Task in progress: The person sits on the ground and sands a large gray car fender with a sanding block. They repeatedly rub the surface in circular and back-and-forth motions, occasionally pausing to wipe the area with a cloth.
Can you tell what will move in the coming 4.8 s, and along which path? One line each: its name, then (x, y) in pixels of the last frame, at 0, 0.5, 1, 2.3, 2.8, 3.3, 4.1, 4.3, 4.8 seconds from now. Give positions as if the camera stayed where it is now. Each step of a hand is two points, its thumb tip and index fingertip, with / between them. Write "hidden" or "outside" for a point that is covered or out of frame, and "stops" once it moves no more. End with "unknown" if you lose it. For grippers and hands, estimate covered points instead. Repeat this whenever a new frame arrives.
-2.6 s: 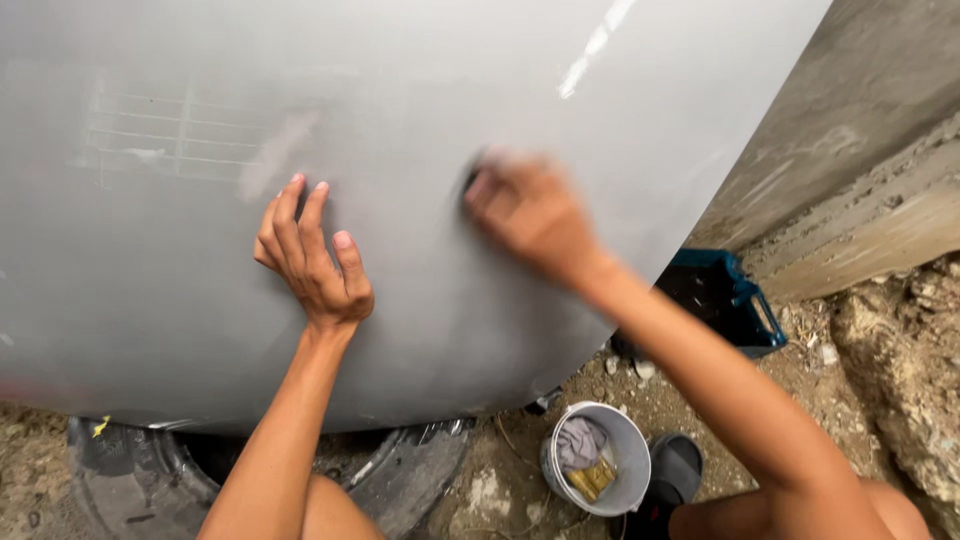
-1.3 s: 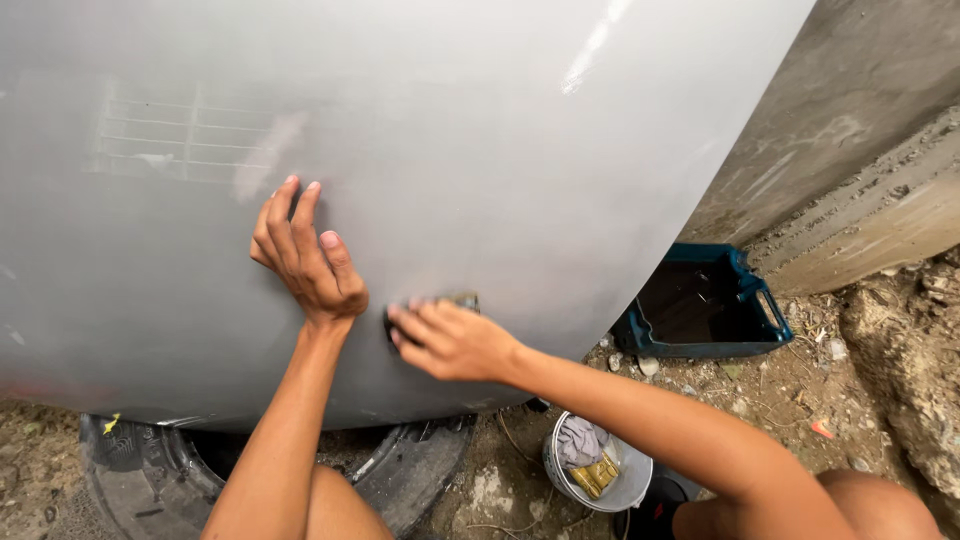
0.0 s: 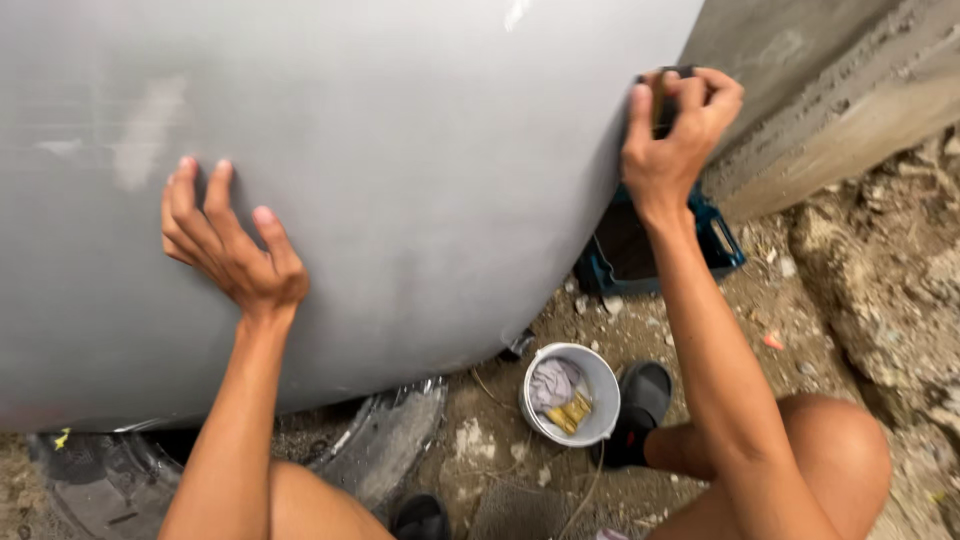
sanding block with dark sandpaper: (663, 98) (655, 99) (433, 183) (487, 210) (516, 155) (494, 172) (112, 174) (353, 154) outside
left hand: (266, 205)/(227, 164) (261, 205)/(222, 166) (248, 204)/(206, 167) (425, 197)/(417, 179) (524, 202)/(504, 158) (519, 209)/(500, 178) (165, 150)/(139, 161) (376, 186)/(357, 175) outside
right hand: (639, 94)/(665, 96) (620, 105)/(645, 101) (449, 218)/(441, 200) (496, 233)/(484, 219) (513, 168)/(526, 142) (541, 185)/(529, 168) (580, 143)/(597, 150) (577, 134)/(576, 131) (597, 133)/(597, 142)

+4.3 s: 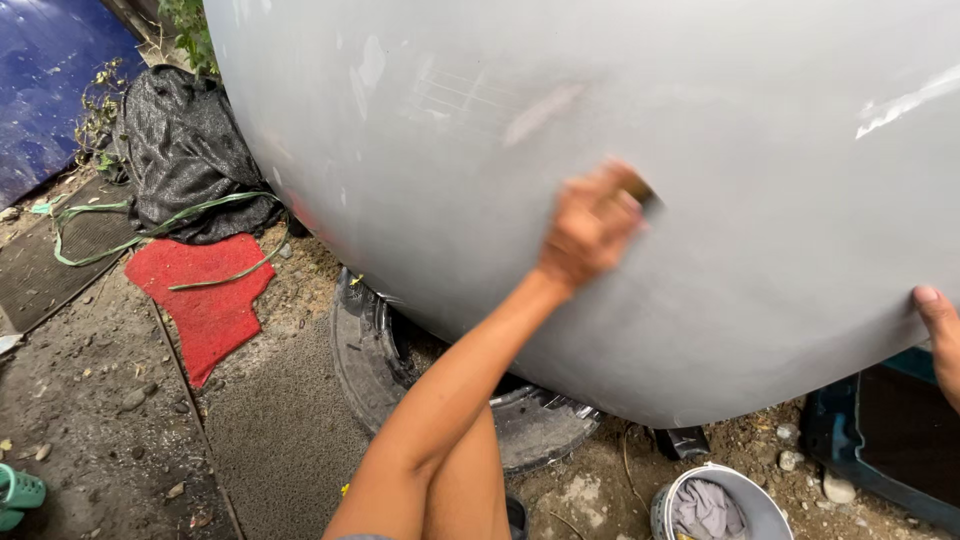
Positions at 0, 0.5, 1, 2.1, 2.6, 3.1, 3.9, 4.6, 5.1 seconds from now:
sanding block with dark sandpaper: (636, 191) (479, 23) (536, 233) outside (690, 338) (895, 87) (890, 158) (652, 279) (529, 380)
left hand: (638, 225)/(628, 209) (502, 17)/(480, 5) (536, 249)/(547, 238) (617, 29)/outside (695, 358)/(713, 355) (950, 163)/outside (836, 196)/(855, 187) (637, 270)/(640, 275) (522, 379)/(533, 393)
right hand: (903, 278)/(902, 276) (936, 290)/(928, 301) (919, 308)/(921, 326) (876, 300)/(870, 301) (865, 303)/(862, 270) (842, 295)/(819, 276) (837, 345)/(807, 322) (860, 338)/(846, 331) (846, 312)/(841, 312)

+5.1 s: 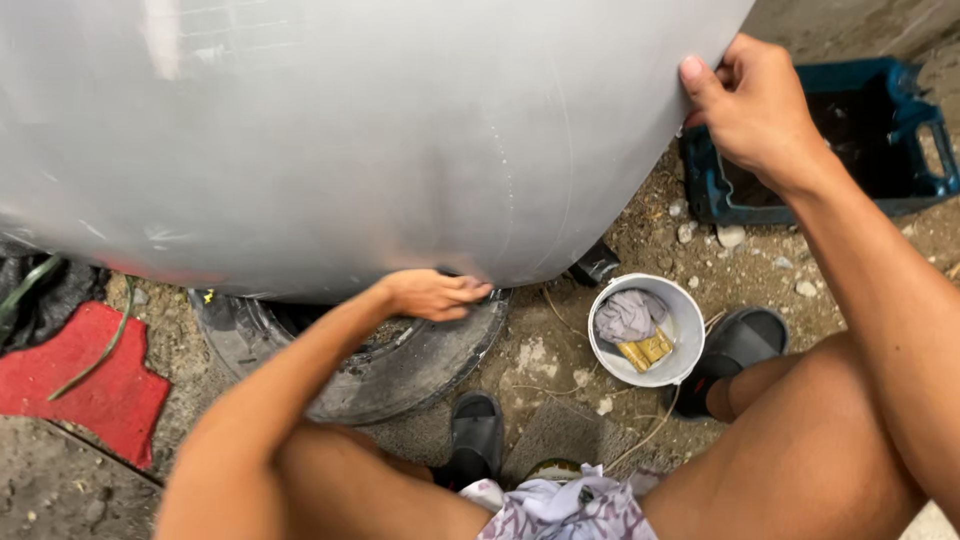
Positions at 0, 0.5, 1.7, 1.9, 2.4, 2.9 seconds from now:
sanding block with dark sandpaper: (454, 280) (325, 54) (467, 238) (508, 229) (537, 222) (563, 208)
left hand: (449, 283)/(464, 290) (392, 54)/(376, 51) (495, 225)/(476, 226) (534, 212)/(513, 215) (552, 212)/(531, 218) (573, 193)/(548, 195)
right hand: (680, 67)/(679, 68) (703, 58)/(701, 64) (741, 28)/(716, 40) (751, 25)/(727, 34) (779, 8)/(751, 18) (803, 7)/(775, 26)

